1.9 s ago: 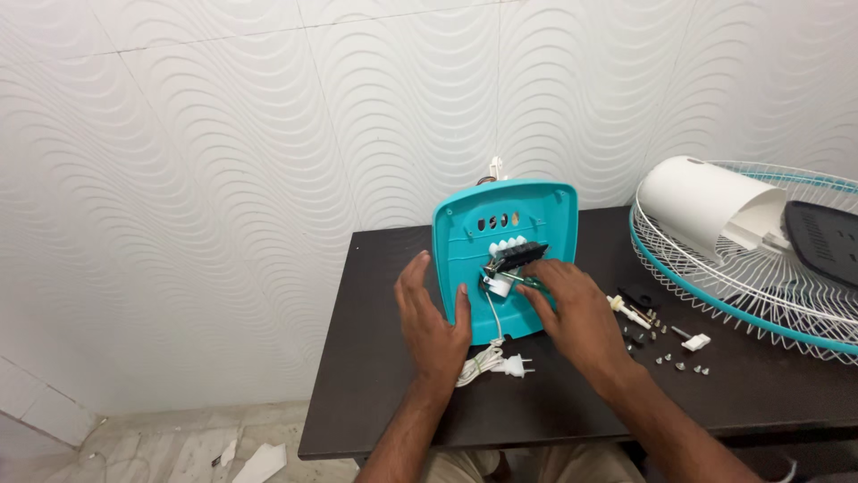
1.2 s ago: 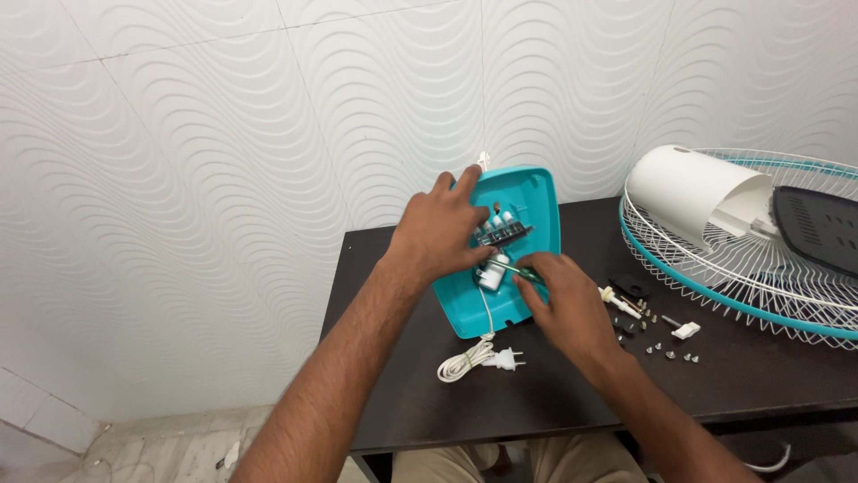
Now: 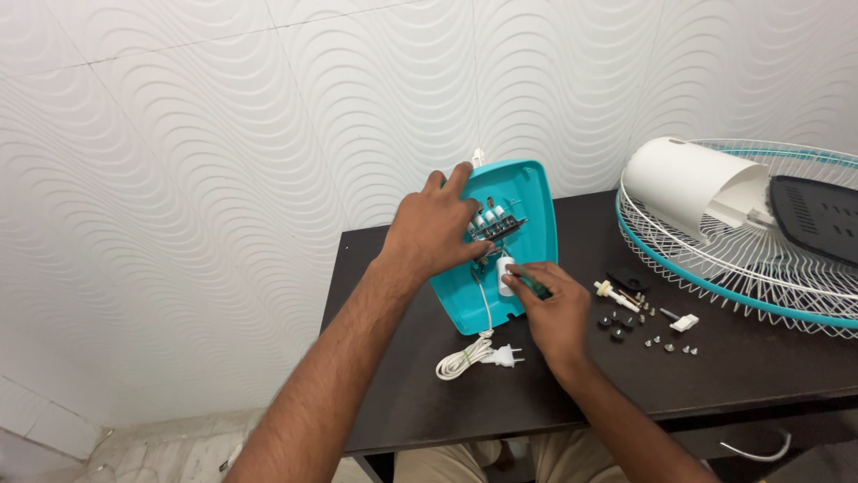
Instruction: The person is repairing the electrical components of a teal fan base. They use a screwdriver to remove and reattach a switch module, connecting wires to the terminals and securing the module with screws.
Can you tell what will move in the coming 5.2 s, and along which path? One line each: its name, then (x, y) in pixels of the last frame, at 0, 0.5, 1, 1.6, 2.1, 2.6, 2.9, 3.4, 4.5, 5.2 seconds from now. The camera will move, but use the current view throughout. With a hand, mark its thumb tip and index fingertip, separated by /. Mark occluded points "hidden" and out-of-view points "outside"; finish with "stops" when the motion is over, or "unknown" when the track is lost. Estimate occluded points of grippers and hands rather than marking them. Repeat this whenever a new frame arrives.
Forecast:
teal fan base: (496, 244) (490, 237) (494, 239) (493, 241) (493, 241) (447, 253) stops
green-handled screwdriver: (530, 283) (594, 295) (765, 347) (734, 339) (731, 341) (763, 332) (667, 310) (577, 282) (576, 289) (550, 316)
four-button switch module: (496, 225) (489, 222) (490, 226) (489, 227) (489, 231) (511, 255) (516, 280) (537, 303) (548, 327) (517, 348)
white cylindrical capacitor: (505, 275) (473, 314) stops
bundled white power cord with plug: (472, 357) (472, 357) (472, 357) (472, 357) (472, 357) (472, 357) (472, 357) (472, 357) (424, 348) (379, 338)
left hand: (484, 252)/(466, 217) (478, 248)/(457, 219) (478, 249)/(460, 221) (479, 250)/(461, 222) (482, 255)/(464, 226) (513, 272)/(489, 247) (519, 295)/(494, 272) (533, 352)/(516, 310) (409, 356)/(400, 337) (367, 344)/(368, 321)
right hand: (508, 278)/(513, 265) (571, 292)/(572, 285) (748, 344)/(753, 338) (722, 347)/(724, 342) (718, 352)/(716, 337) (747, 334)/(729, 338) (656, 320)/(635, 337) (535, 295)/(559, 297) (560, 304)/(558, 307) (521, 334)/(537, 335)

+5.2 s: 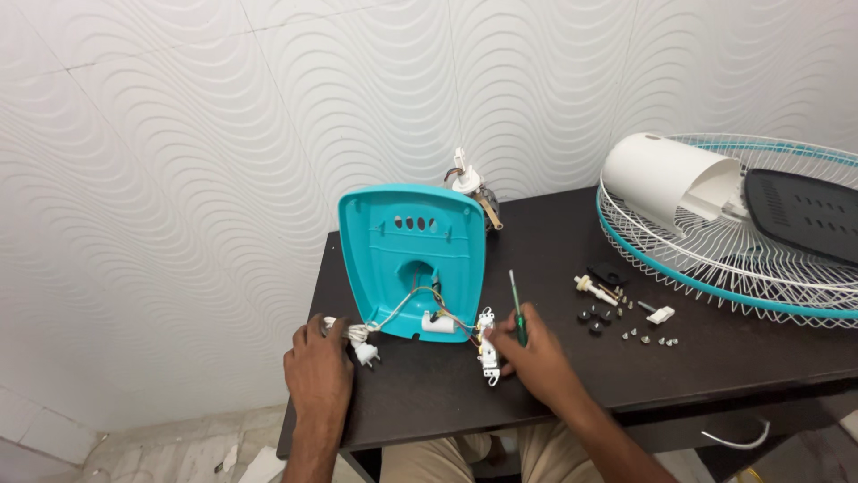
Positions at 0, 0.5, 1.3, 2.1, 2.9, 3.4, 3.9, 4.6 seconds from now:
green-handled screwdriver: (519, 315) (533, 312) (577, 301) (549, 334) (542, 348) (515, 406) (530, 249) (501, 184)
four-button switch module: (488, 346) (463, 350) stops
left hand: (341, 343)/(343, 321) (338, 340)/(322, 309) (346, 331)/(317, 310) (345, 328)/(322, 317) (346, 321)/(323, 312) (340, 330)/(314, 315) (382, 208)/(362, 186) (461, 156)/(446, 149)
right hand: (490, 333)/(507, 334) (508, 325)/(521, 327) (564, 302)/(554, 300) (533, 334)/(531, 338) (529, 344)/(522, 345) (509, 413)/(504, 414) (528, 258)/(509, 252) (501, 192)/(481, 195)

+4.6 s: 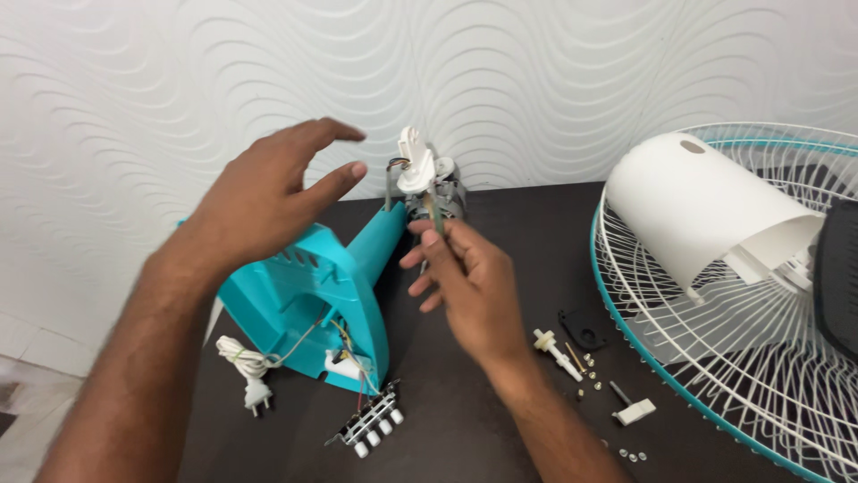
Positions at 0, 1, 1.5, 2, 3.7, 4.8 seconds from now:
teal fan base: (306, 298) (304, 320) (296, 318) (293, 319) (405, 258) (329, 290)
green-handled screwdriver: (437, 217) (474, 237) (434, 267) (410, 286) hidden (450, 264)
fan motor with white bracket: (430, 185) (431, 201) (436, 213) (439, 230) hidden (453, 221)
left hand: (361, 173)/(354, 151) (354, 201)/(297, 249) (346, 202)/(292, 251) (344, 201)/(289, 250) (489, 286)/(461, 273) unknown
right hand: (428, 235)/(409, 227) (435, 241)/(461, 238) (413, 271)/(412, 288) (395, 289)/(395, 306) unknown

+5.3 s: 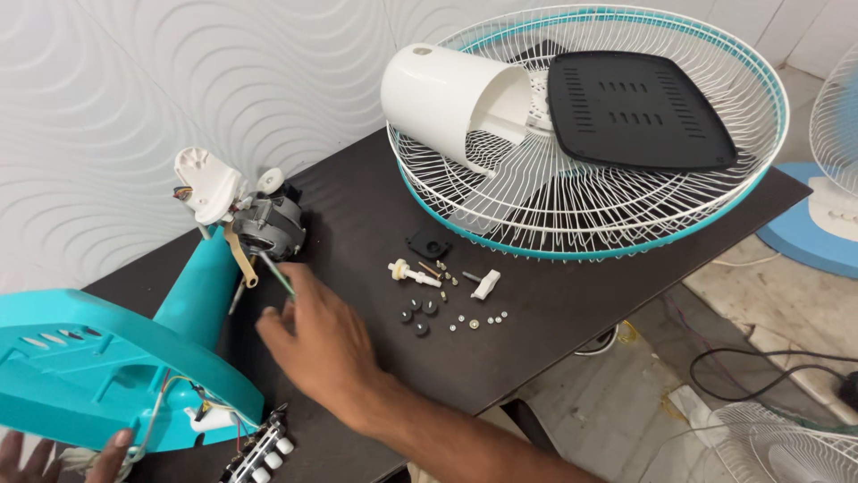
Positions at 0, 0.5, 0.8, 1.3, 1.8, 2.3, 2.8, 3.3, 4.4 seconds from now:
teal fan base: (127, 369) (112, 365) (118, 352) (140, 327) (144, 342) (167, 345) (167, 345) (167, 345) (163, 337)
green-handled screwdriver: (279, 278) (335, 303) (250, 367) (237, 346) (271, 315) (305, 324) (332, 341) (296, 438) (266, 331)
bundled white power cord with plug: (80, 463) hidden hidden hidden outside outside outside outside outside
left hand: (135, 430)/(34, 392) (177, 423)/(123, 408) (172, 413)/(120, 418) (139, 418)/(125, 407) (119, 464)/(132, 439) (110, 466)/(123, 442) (75, 462)/(107, 447) outside outside
right hand: (273, 313)/(285, 276) (328, 333)/(334, 296) (250, 398)/(258, 365) (234, 386)/(249, 352) (269, 347)/(280, 316) (295, 339)/(312, 318) (320, 347)/(311, 340) (286, 466)/(269, 425) (241, 339)/(274, 341)

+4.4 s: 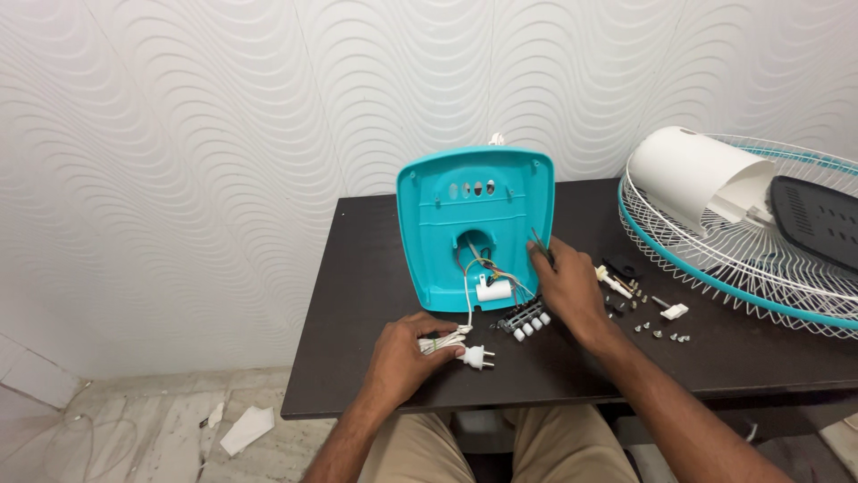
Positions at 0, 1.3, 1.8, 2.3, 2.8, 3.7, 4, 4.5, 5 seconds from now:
teal fan base: (476, 228) (494, 209) (492, 211) (494, 205) (487, 215) (481, 227) stops
green-handled screwdriver: (543, 248) (554, 241) (552, 243) (556, 242) (555, 246) (558, 259) (558, 261) stops
bundled white power cord with plug: (448, 346) (414, 331) (416, 336) (429, 318) (423, 300) stops
left hand: (462, 351)/(453, 326) (417, 337)/(415, 323) (427, 347)/(425, 328) (435, 324)/(426, 309) (468, 334)/(459, 324) (479, 290)/(476, 270) (482, 285)/(478, 270) (498, 274)/(488, 267) (483, 270)/(473, 278)

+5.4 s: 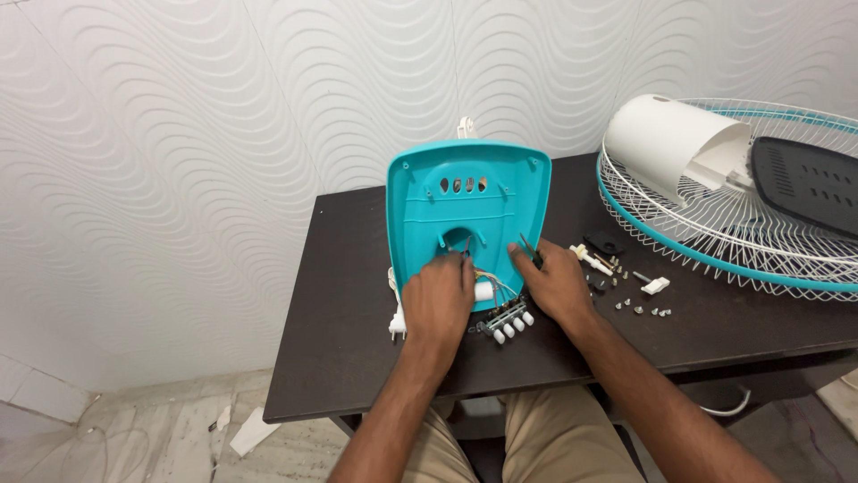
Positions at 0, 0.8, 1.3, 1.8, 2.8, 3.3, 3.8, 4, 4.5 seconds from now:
green-handled screwdriver: (532, 254) (527, 302) (531, 305) (544, 313) (565, 260) (562, 240) (551, 209) (549, 204) (551, 196)
four-button switch module: (507, 321) (507, 321) (501, 319) (492, 315) (485, 253) (477, 229) (468, 199) (468, 194) (470, 183)
left hand: (470, 262)/(459, 273) (441, 324)/(373, 249) (436, 314)/(392, 263) (438, 318)/(384, 264) (464, 275)/(455, 265) (455, 247)/(440, 240) (446, 217)/(426, 208) (449, 210)/(427, 203) (450, 196)/(415, 177)
right hand: (511, 248)/(519, 260) (503, 335)/(521, 287) (507, 343)/(517, 286) (512, 331)/(522, 296) (528, 266)/(523, 265) (521, 245)/(517, 242) (512, 212)/(507, 209) (509, 207)/(505, 204) (509, 196)/(506, 192)

